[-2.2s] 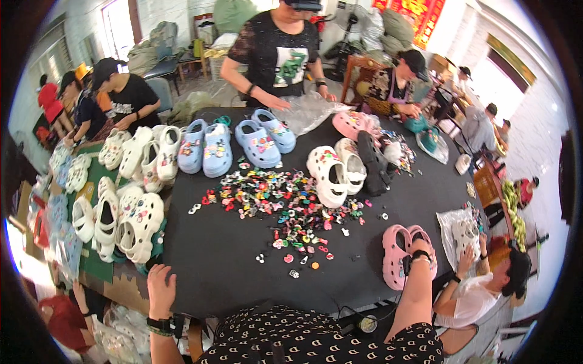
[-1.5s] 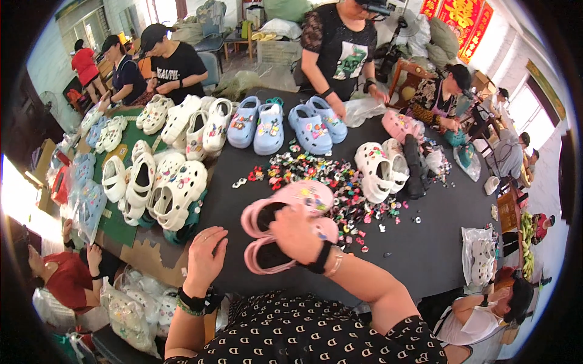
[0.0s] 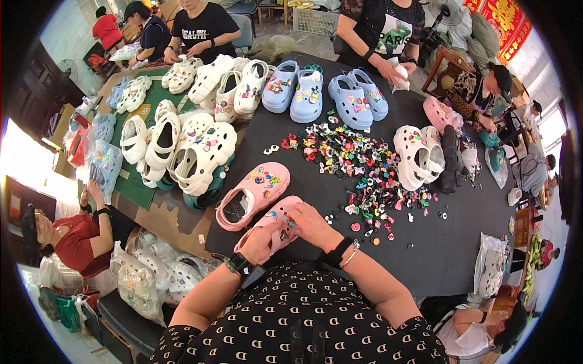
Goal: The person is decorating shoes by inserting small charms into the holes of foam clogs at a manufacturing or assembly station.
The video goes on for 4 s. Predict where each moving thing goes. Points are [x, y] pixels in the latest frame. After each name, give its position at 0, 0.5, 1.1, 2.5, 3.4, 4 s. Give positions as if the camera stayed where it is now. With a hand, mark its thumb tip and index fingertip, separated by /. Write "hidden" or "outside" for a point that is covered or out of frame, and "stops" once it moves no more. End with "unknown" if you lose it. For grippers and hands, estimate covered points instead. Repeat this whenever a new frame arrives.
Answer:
pink foam clog: [254, 195] [254, 195] [254, 192] [271, 190] stops
left hand: [282, 225]/[287, 217] [281, 223]/[288, 220] [249, 217]/[254, 220] [278, 190]/[272, 192] [278, 188]/[273, 186] [278, 191]/[274, 188]
right hand: [294, 232]/[290, 216] [294, 220]/[292, 215] [309, 212]/[309, 201] [318, 200]/[322, 189] [300, 190]/[298, 185] [316, 197]/[321, 183]

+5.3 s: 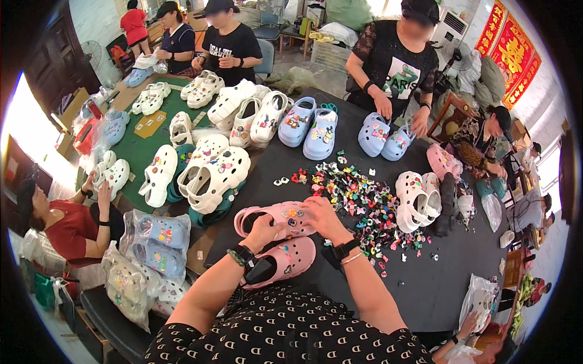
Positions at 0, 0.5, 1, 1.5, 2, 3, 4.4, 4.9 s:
pink foam clog: [281, 260] [281, 260] [281, 260] [281, 260] [281, 260] [267, 249] [182, 160] [185, 161]
pink foam clog: [276, 220] [276, 220] [278, 222] [277, 222] [278, 222] [257, 213] [158, 146] [160, 146]
bagged pair of cream clogs: [127, 286] [127, 286] [127, 286] [127, 286] [127, 286] [127, 286] [127, 286] [118, 298]
small shoe charm: hidden hidden [323, 209] [291, 215] hidden hidden hidden hidden
left hand: [285, 226]/[280, 221] [285, 225]/[279, 222] [286, 227]/[280, 224] [286, 229]/[276, 230] [286, 228]/[279, 225] [256, 234]/[251, 231] [163, 181]/[159, 169] [132, 257]/[114, 252]
right hand: [308, 221]/[304, 206] [300, 213]/[298, 208] [322, 212]/[323, 208] [296, 218]/[290, 211] [304, 197]/[303, 198] [334, 261]/[331, 257] [323, 265]/[321, 260] [334, 263]/[330, 257]

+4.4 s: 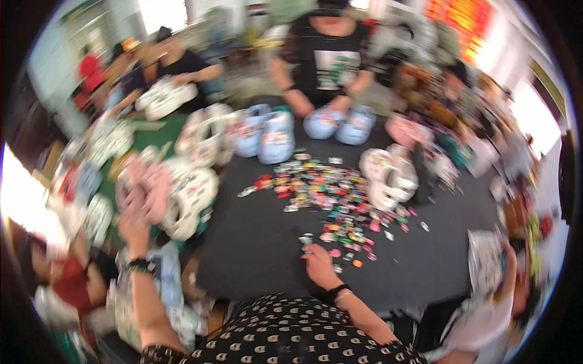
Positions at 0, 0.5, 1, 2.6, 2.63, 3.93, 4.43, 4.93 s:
bagged pair of cream clogs: [123, 305] [126, 330] [124, 321] [116, 301] [114, 302] [424, 224] [437, 238] [492, 210]
bagged pair of blue clogs: [167, 278] [167, 278] [167, 278] [149, 278] [149, 279] [384, 295] [413, 279] [457, 205]
left hand: [143, 216]/[137, 206] [133, 293]/[116, 292] [121, 288]/[104, 289] [128, 295]/[128, 298] [128, 297]/[128, 300] [372, 268]/[384, 258] [378, 247]/[391, 244] [271, 228]/[279, 225]
right hand: [308, 262]/[304, 257] [319, 258]/[314, 253] [322, 258]/[318, 254] [318, 265]/[314, 260] [318, 265]/[313, 259] [386, 272]/[398, 239] [434, 260]/[438, 248] [491, 226]/[493, 225]

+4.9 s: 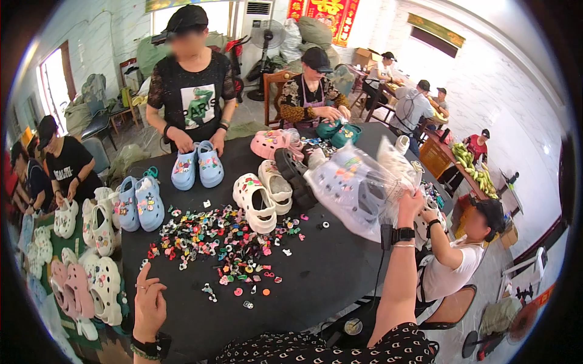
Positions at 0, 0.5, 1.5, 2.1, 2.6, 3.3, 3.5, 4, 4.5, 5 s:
bagged pair of cream clogs: [397, 173] [388, 200] hidden [350, 255] stops
bagged pair of blue clogs: [351, 189] [346, 192] hidden [337, 206] stops
bagged pair of white clogs: outside outside outside outside [140, 315] [347, 187] stops
clear plastic bag: hidden hidden outside outside outside outside outside outside outside [138, 311]
white foam clog: hidden hidden hidden hidden hidden hidden hidden hidden outside [137, 331]
left hand: [157, 296]/[161, 291] [149, 345]/[148, 339] outside outside [144, 331]/[144, 331] [148, 340]/[143, 336] [141, 359]/[133, 355] outside unknown
right hand: [401, 191]/[403, 188] [356, 207]/[360, 203] [264, 236]/[265, 230] [171, 337]/[137, 301] [231, 320]/[213, 309] [348, 214]/[345, 198] [345, 213]/[344, 193] [276, 263]/[271, 253] [250, 305]/[237, 288] [246, 297]/[240, 288]

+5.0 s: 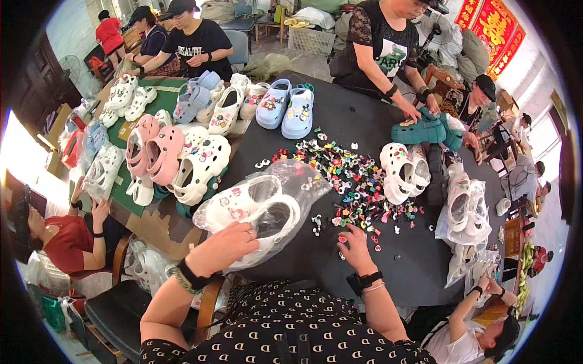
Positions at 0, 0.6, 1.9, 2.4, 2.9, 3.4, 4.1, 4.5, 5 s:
clear plastic bag: [266, 211] [258, 212] [192, 228] [185, 220] [258, 256] [269, 268] [298, 309] [258, 356] outside
white foam clog: [260, 233] [258, 234] [299, 225] [284, 227] stops
white foam clog: [239, 202] [242, 200] [317, 181] [318, 208] stops
left hand: [242, 251]/[249, 249] [224, 227]/[210, 207] [141, 243]/[140, 240] [183, 229]/[179, 210] [244, 240]/[249, 223] [257, 247]/[262, 236] [269, 275]/[273, 257] [263, 321]/[271, 298] [258, 329]/[256, 301]
right hand: [338, 246]/[340, 235] [309, 190]/[311, 188] [330, 212]/[337, 201] [287, 244]/[291, 194] [303, 235]/[298, 220] [304, 277]/[298, 266] [284, 306]/[279, 301] [266, 342]/[255, 335] [288, 328]/[286, 328]

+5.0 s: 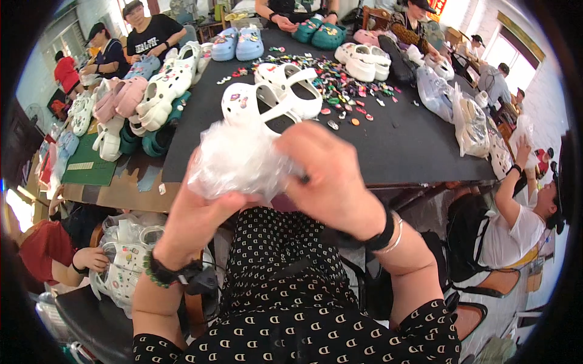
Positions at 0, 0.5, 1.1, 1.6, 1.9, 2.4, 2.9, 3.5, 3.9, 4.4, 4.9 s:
clear plastic bag: [241, 164] [244, 168] [272, 111] [264, 113] [268, 110] [217, 122] [206, 118] [212, 122] [226, 133] [227, 138] [225, 143]
white foam clog: [258, 110] [258, 110] [259, 118] [257, 119] [257, 119] [227, 125] [223, 114] [220, 119] [244, 124] stops
white foam clog: [289, 88] [289, 88] [289, 88] [289, 88] [289, 88] [298, 106] [257, 142] [245, 153] [248, 172] [259, 172] [259, 176]
left hand: [239, 191]/[227, 145] [250, 181]/[235, 150] [290, 158]/[281, 127] [279, 160]/[277, 142] [281, 160]/[275, 138] [198, 164]/[202, 150] [205, 145]/[203, 125] [229, 146]/[225, 131] [231, 165]/[237, 150] [228, 167]/[233, 150] [228, 173]/[233, 157]
right hand: [288, 168]/[281, 146] [261, 198]/[273, 173] [278, 116]/[280, 114] [266, 116]/[257, 101] [273, 111]/[263, 88] [292, 90]/[295, 84] [223, 139]/[229, 122] [272, 193]/[278, 160] [283, 208]/[283, 186] [340, 138]/[344, 133] [324, 118]/[332, 116]

